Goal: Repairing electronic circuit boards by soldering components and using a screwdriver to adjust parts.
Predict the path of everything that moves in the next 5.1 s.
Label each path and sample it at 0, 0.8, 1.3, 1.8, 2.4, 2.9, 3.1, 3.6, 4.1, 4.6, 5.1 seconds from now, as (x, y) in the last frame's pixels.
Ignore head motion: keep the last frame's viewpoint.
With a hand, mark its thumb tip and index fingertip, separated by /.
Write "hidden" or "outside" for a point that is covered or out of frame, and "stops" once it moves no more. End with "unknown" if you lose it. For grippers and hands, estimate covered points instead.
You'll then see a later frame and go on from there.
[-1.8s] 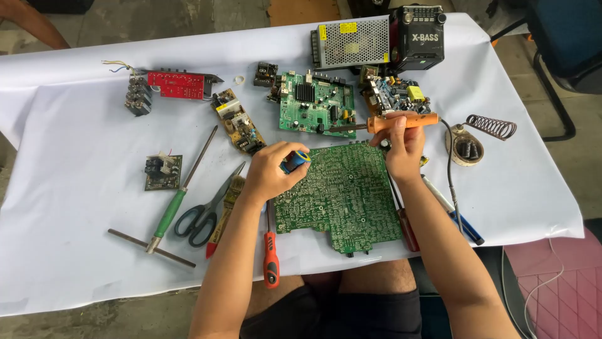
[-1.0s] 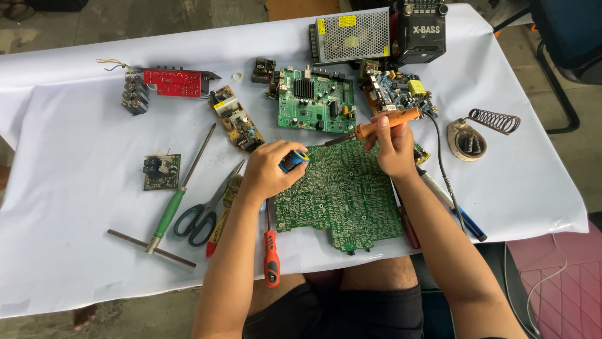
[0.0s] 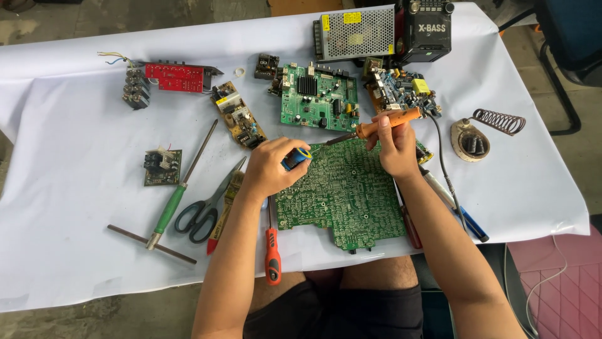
orange-handled soldering iron: (373, 128) (373, 128) (372, 129) (374, 129) (375, 128) (374, 129) (377, 127) (395, 162) (452, 174) (438, 176) (573, 181)
blue and yellow solder spool: (296, 158) (296, 158) (295, 159) (297, 159) (298, 160) (299, 160) (298, 158) (277, 148) (211, 155) (210, 158) (210, 162)
left hand: (311, 159)/(310, 149) (310, 160)/(309, 149) (310, 160)/(310, 150) (311, 161)/(310, 150) (313, 161)/(311, 151) (312, 160)/(312, 150) (311, 159)/(311, 148) (284, 151)/(287, 133) (219, 157)/(205, 139) (221, 155)/(206, 143) (303, 197)/(292, 165)
right hand: (384, 117)/(373, 121) (385, 118)/(373, 121) (384, 118)/(373, 121) (385, 118)/(374, 121) (387, 117)/(376, 120) (384, 117)/(375, 120) (388, 115)/(377, 117) (392, 171)/(390, 163) (466, 183)/(458, 170) (456, 185)/(441, 170) outside/(588, 182)

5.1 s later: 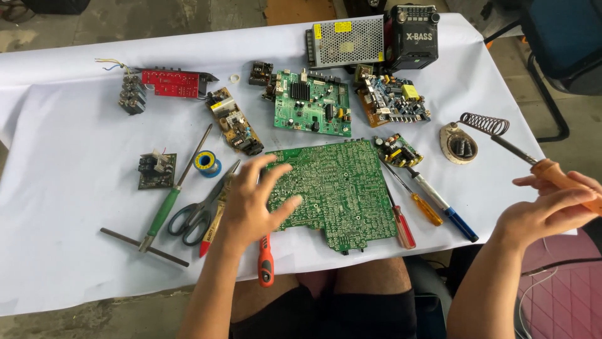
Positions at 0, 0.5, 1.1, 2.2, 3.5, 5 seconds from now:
orange-handled soldering iron: (557, 178) (545, 148) (539, 145) (513, 140) stops
translucent red screwdriver: (396, 207) (396, 207) (396, 207) (396, 207) (396, 207) (432, 192)
left hand: (299, 197)/(288, 167) (302, 222)/(309, 216) (303, 210)/(310, 206) (292, 154)/(292, 159) (315, 179)/(301, 168) (259, 199)/(254, 182)
right hand: (590, 197)/(573, 180) (569, 153)/(558, 145) (557, 147)/(553, 141) (528, 142)/(527, 138) (391, 227)/(402, 203) (413, 212)/(417, 206)

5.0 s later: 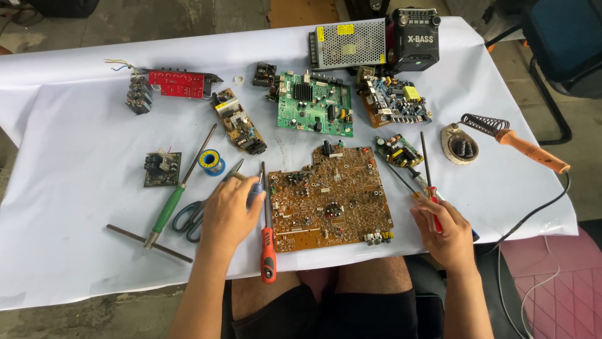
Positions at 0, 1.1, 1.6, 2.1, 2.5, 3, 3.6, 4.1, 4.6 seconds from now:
translucent red screwdriver: (432, 190) (376, 118) (382, 128) (373, 128) stops
small blue-handled screwdriver: (255, 190) (294, 127) (308, 147) (312, 148) stops
left hand: (262, 197)/(257, 180) (311, 131)/(303, 119) (321, 155)/(316, 141) (324, 155)/(321, 142) stops
right hand: (414, 211)/(418, 205) (387, 116)/(380, 109) (404, 124)/(387, 120) (390, 126)/(378, 122) (388, 125)/(376, 122) stops

